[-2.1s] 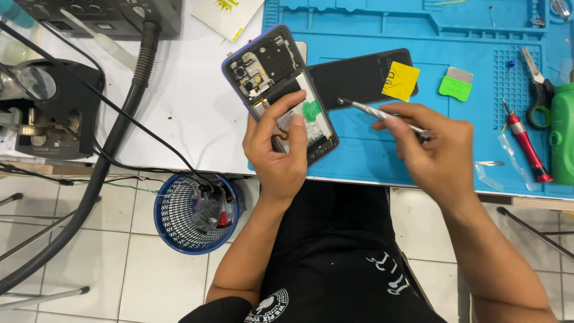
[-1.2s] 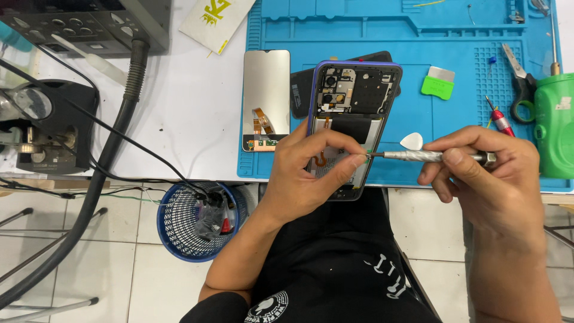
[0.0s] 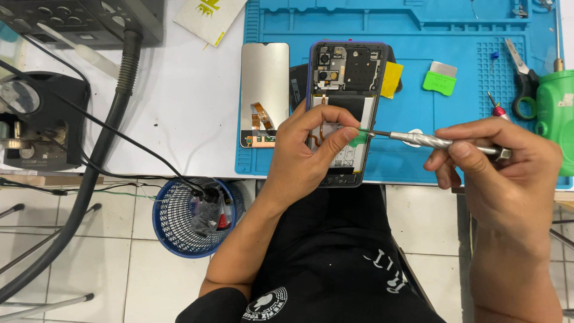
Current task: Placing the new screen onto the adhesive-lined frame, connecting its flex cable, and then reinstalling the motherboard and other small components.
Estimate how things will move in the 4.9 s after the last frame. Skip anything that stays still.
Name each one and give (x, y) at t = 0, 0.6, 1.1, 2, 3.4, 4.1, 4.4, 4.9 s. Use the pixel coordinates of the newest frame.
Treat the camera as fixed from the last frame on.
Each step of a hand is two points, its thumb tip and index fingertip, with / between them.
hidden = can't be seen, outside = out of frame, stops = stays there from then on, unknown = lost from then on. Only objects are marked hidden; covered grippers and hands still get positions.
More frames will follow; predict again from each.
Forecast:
opened purple-edged smartphone: (345, 111) (318, 97) (319, 100) (311, 108) (306, 110) (342, 123) stops
silver precision screwdriver: (437, 143) (421, 160) (385, 190) (380, 194) (374, 203) (427, 150) (424, 150) (420, 159)
left hand: (356, 129)/(355, 128) (318, 101)/(332, 77) (296, 114)/(335, 78) (287, 121)/(326, 85) (278, 128)/(322, 91) (348, 144)/(353, 138) (343, 140)/(346, 144) (339, 140)/(340, 144)
right hand: (453, 141)/(443, 134) (441, 159)/(439, 158) (410, 188)/(387, 196) (375, 204)/(390, 198) (354, 207)/(371, 199) (420, 155)/(424, 138) (413, 154)/(418, 140) (406, 167)/(410, 150)

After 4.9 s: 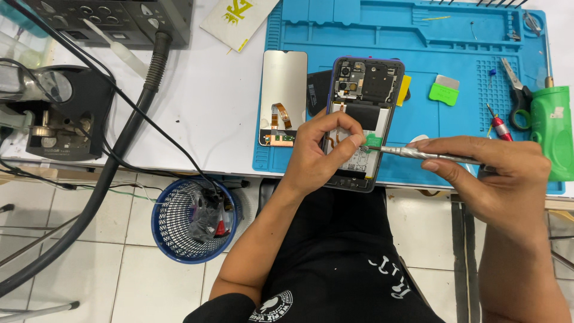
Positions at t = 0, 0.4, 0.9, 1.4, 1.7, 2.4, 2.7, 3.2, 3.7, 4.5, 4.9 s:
opened purple-edged smartphone: (362, 122) (358, 119) (349, 110) (341, 106) stops
silver precision screwdriver: (434, 156) (443, 151) (443, 148) (423, 178) (421, 182) (422, 180) (422, 183) (422, 182) (422, 182) (414, 184) (415, 183)
left hand: (360, 137)/(361, 142) (362, 132)/(362, 135) (360, 127)/(369, 115) (349, 121)/(359, 103) stops
right hand: (422, 163)/(425, 148) (437, 151)/(443, 137) (444, 155)/(449, 141) (425, 184)/(425, 182) (418, 193)/(430, 184) (398, 210)/(422, 172) (394, 204)/(420, 177) (406, 184)/(428, 183) (395, 192)/(422, 180) (405, 179)/(415, 183) (397, 191)/(410, 165)

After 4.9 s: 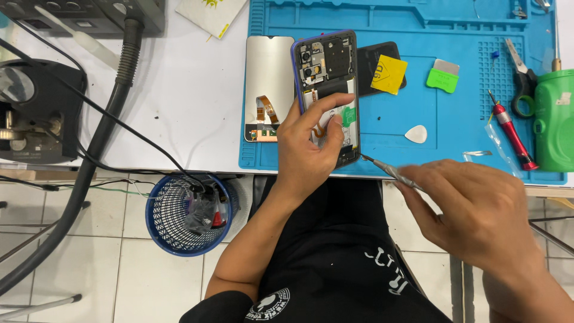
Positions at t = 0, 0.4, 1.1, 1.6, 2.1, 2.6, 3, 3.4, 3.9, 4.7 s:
opened purple-edged smartphone: (328, 99) (331, 102) (353, 112) (345, 109) (343, 109) (333, 106) (307, 88) (308, 87) (313, 87) (314, 88)
silver precision screwdriver: (409, 181) (440, 153) (436, 146) (440, 141) (433, 144) (413, 140) (402, 167) (378, 182) (379, 186) (372, 189)
left hand: (336, 117)/(348, 97) (339, 118)/(346, 99) (358, 130)/(353, 140) (357, 125)/(357, 127) (354, 122)/(353, 125) (341, 114)/(344, 117) (293, 112)/(320, 70) (290, 115)/(319, 66) (301, 128)/(327, 73) (300, 128)/(327, 72)
right hand: (390, 189)/(404, 162) (427, 157)/(436, 145) (426, 140)/(428, 142) (435, 132)/(438, 133) (430, 138)/(432, 135) (419, 138)/(417, 131) (416, 171)/(410, 170) (398, 183)/(379, 184) (361, 203)/(392, 185) (360, 194)/(398, 209)

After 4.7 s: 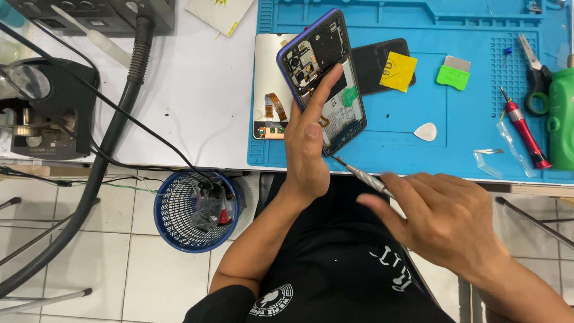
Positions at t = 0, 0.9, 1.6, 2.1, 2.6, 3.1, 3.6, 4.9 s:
opened purple-edged smartphone: (324, 84) (322, 82) (322, 82) (319, 83) (380, 115) (362, 111) (365, 111) (358, 67)
silver precision screwdriver: (380, 187) (379, 182) (373, 184) (388, 175) (456, 171) (454, 168) (459, 175) (418, 171)
left hand: (310, 124)/(337, 69) (310, 117)/(335, 68) (309, 117)/(335, 69) (316, 112)/(329, 69) (386, 152)/(392, 140) (378, 144)/(372, 144) (380, 144)/(375, 148) (330, 108)/(369, 52)
right hand: (368, 191)/(407, 207) (366, 186)/(386, 186) (359, 188)/(376, 182) (381, 189)/(391, 178) (450, 179)/(456, 169) (446, 177)/(459, 175) (464, 172)/(465, 161) (441, 168)/(419, 176)

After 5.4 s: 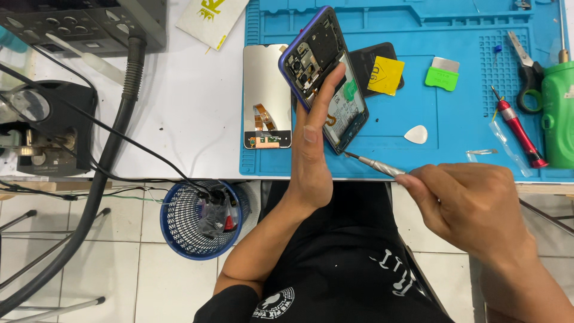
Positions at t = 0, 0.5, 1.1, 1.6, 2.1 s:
opened purple-edged smartphone: (326, 82) (320, 89) (312, 90) stops
left hand: (309, 126)/(340, 68) (309, 136)/(332, 77) (295, 134)/(319, 78) stops
right hand: (406, 178)/(424, 192) (395, 182)/(398, 174) (367, 190)/(386, 140) (371, 169)/(403, 179) (377, 168)/(386, 168)

